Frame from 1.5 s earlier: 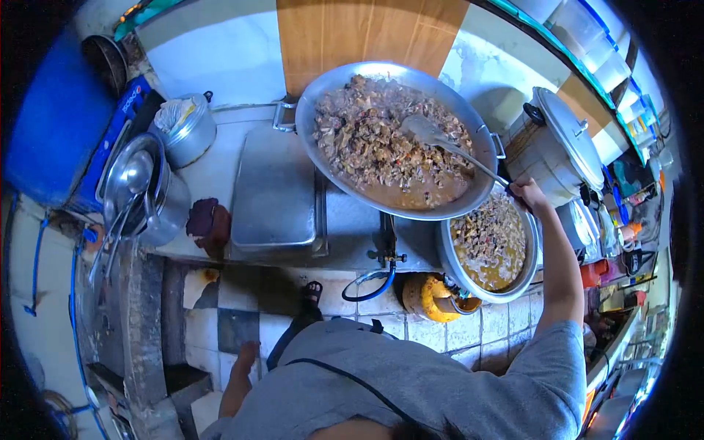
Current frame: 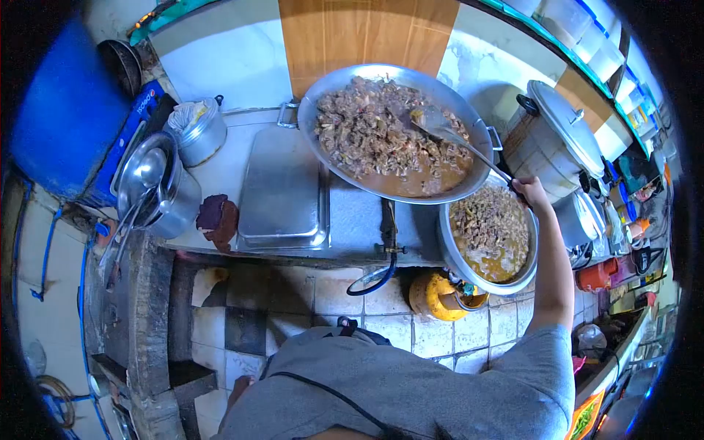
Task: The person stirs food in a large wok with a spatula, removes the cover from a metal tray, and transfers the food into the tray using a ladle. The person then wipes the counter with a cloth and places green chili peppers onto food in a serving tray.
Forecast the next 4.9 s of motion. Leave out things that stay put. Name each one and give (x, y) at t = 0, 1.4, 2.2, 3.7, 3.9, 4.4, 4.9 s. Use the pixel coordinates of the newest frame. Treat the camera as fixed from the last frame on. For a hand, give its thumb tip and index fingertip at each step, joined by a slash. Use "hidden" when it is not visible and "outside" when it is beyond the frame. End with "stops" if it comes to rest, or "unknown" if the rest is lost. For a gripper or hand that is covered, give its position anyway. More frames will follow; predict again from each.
slotted metal spatula with black handle: (462, 142) (448, 147) (448, 147) (57, 301) (64, 300) (138, 216) (436, 132)
left hand: (252, 387)/(252, 383) (254, 364)/(258, 361) (260, 377)/(264, 374) (256, 425)/(256, 420) (256, 418)/(257, 414) (220, 368)/(221, 364) (245, 342)/(247, 337)
right hand: (515, 183)/(514, 193) (494, 192)/(497, 203) (490, 176)/(493, 190) (71, 287)/(74, 284) (79, 290)/(81, 294) (197, 281)/(195, 285) (482, 203)/(487, 204)

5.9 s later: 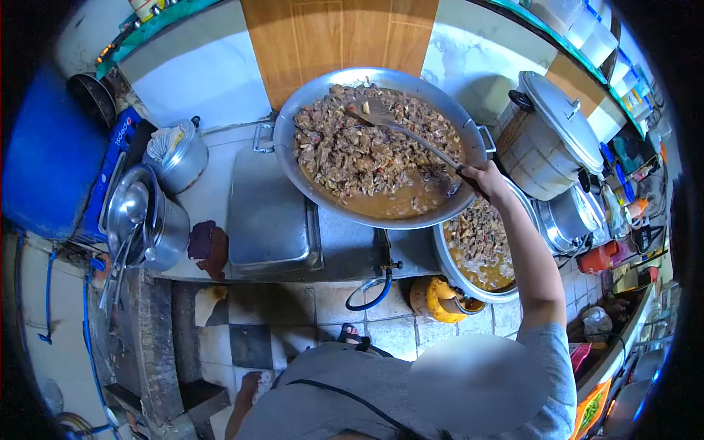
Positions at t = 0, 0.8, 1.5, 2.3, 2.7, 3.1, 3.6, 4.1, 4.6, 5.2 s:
slotted metal spatula with black handle: (412, 136) (250, 228) (79, 347) (257, 261) (472, 221) (456, 193) (456, 178) (445, 173) (475, 198) (481, 195)
rectangular steel tray: (274, 211) (274, 211) (274, 211) (274, 211) (274, 211) (274, 211) (274, 211) (272, 227) (231, 225) (202, 290)
left hand: (262, 385)/(265, 382) (222, 390)/(225, 387) outside (227, 367)/(232, 369) (272, 329)/(276, 330) (261, 298)/(267, 301) (249, 278)/(257, 279) (232, 293)/(237, 286) (157, 278)/(177, 269) (138, 344)/(148, 342)
right hand: (466, 173)/(466, 181) (371, 299)/(372, 282) (93, 340)/(98, 343) (368, 357)/(359, 344) (489, 301)/(487, 290) (491, 275)/(486, 264) (498, 266)/(496, 254) (483, 258)/(480, 246) (494, 273)/(490, 260) (495, 268)/(492, 256)

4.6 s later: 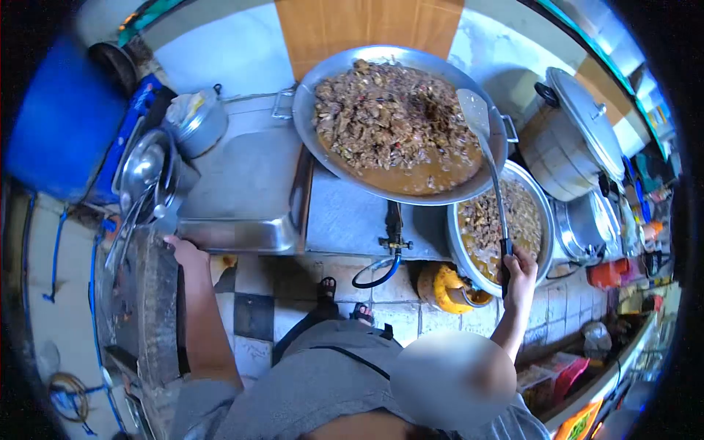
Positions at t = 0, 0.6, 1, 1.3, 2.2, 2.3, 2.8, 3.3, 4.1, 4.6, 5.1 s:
slotted metal spatula with black handle: (494, 176) (497, 169) (501, 158) (513, 165) (507, 133) (507, 133) (498, 140) stops
rectangular steel tray: (244, 189) (208, 250) (226, 234) (268, 242) (290, 199) stops
large long-handled steel ladle: (130, 218) (130, 218) (130, 218) (130, 218) (130, 218) (130, 218) (130, 218) (138, 225) (304, 128) (476, 194) (432, 187)
left hand: (164, 237)/(185, 230) (136, 299)/(147, 298) (222, 317)/(197, 308) (307, 311)/(299, 309) (276, 264)/(264, 250) (226, 261)/(217, 257) (135, 216)/(141, 224) (133, 263)/(133, 270) (263, 292)/(265, 265) (303, 296)/(309, 281) (297, 281)/(305, 271)
right hand: (507, 259)/(504, 244) (509, 253)/(506, 240) (509, 250)/(508, 236) (521, 261)/(521, 244) (540, 137)/(542, 134) (526, 136)/(526, 136) (480, 156)/(469, 127) (280, 251)/(277, 236) (230, 248)/(239, 239) (480, 283)/(480, 296) (411, 228)/(404, 243)

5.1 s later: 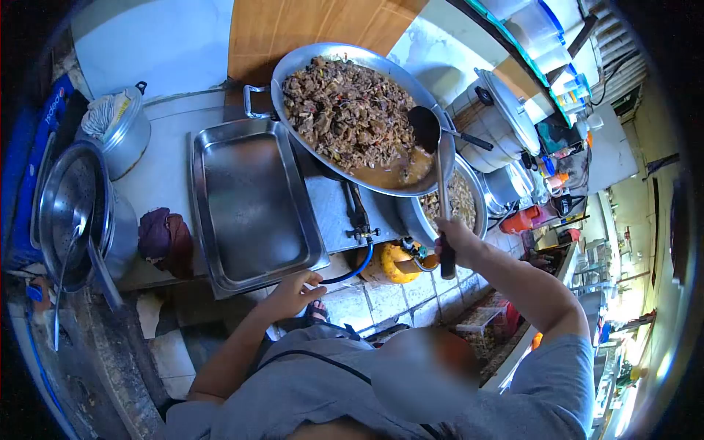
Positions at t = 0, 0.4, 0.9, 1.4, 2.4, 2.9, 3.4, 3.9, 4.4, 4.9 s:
large long-handled steel ladle: (442, 181) (410, 179) (417, 173) (436, 179) (484, 176) (466, 180) (462, 193) (389, 244) (284, 264) (296, 210)
left hand: (323, 291)/(320, 280) (395, 230)/(405, 238) (413, 191)/(437, 200) (454, 181)/(464, 197) (526, 203)/(524, 203) (514, 202)/(515, 207) (514, 223)/(515, 230) (479, 311)/(465, 295) (333, 298)/(334, 293) (304, 238)/(317, 240)
right hand: (437, 216)/(437, 229) (413, 191)/(418, 202) (436, 183)/(441, 191) (461, 186)/(467, 191) (525, 197)/(536, 203) (511, 196)/(524, 203) (512, 216)/(526, 225) (474, 286)/(493, 310) (326, 291)/(334, 300) (305, 257)/(307, 250)

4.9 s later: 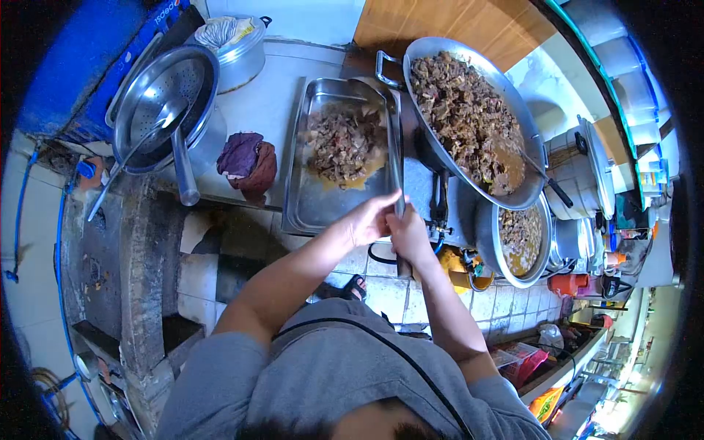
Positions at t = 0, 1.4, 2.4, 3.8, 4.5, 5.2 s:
large long-handled steel ladle: (396, 176) (531, 218) (530, 217) (556, 205) (488, 237) (400, 242)
left hand: (401, 201)/(410, 208) (429, 270)/(445, 261) (534, 226)/(538, 237) (574, 226)/(573, 241) (523, 264)/(521, 277) (414, 284)/(424, 281)
right hand: (391, 220)/(395, 215) (524, 253)/(526, 260) (546, 242)/(549, 236) (587, 249)/(591, 255) (535, 292)/(538, 297) (415, 301)/(412, 301)

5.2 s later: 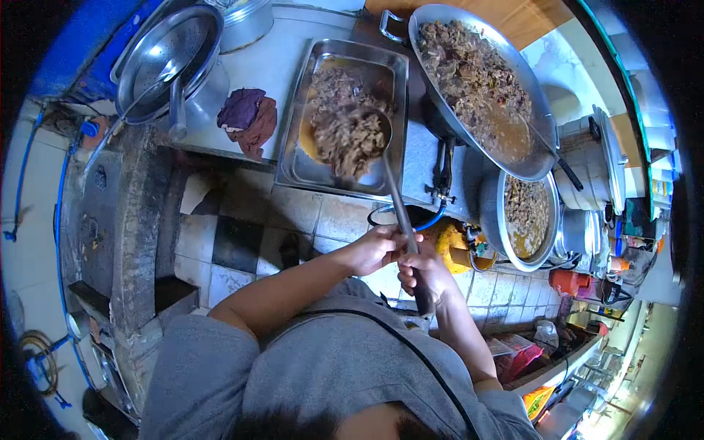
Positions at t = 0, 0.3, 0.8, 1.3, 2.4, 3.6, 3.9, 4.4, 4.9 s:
large long-handled steel ladle: (394, 192) (401, 178) (438, 153) (552, 181) (503, 132) (549, 165) (570, 169) (563, 155) (529, 139)
left hand: (407, 241)/(418, 239) (406, 244)/(418, 232) (417, 249)/(437, 227) (416, 259)/(439, 236) (465, 168)/(466, 179) (558, 180)/(561, 187) (582, 197)/(584, 203) (587, 195)/(588, 202) (575, 202)/(571, 208)
right hand: (407, 259)/(403, 259) (404, 264)/(408, 249) (435, 264)/(437, 260) (547, 246)/(548, 247) (522, 157)/(528, 161) (565, 193)/(570, 193) (590, 205)/(594, 210) (593, 204)/(600, 208) (582, 219)/(594, 239)

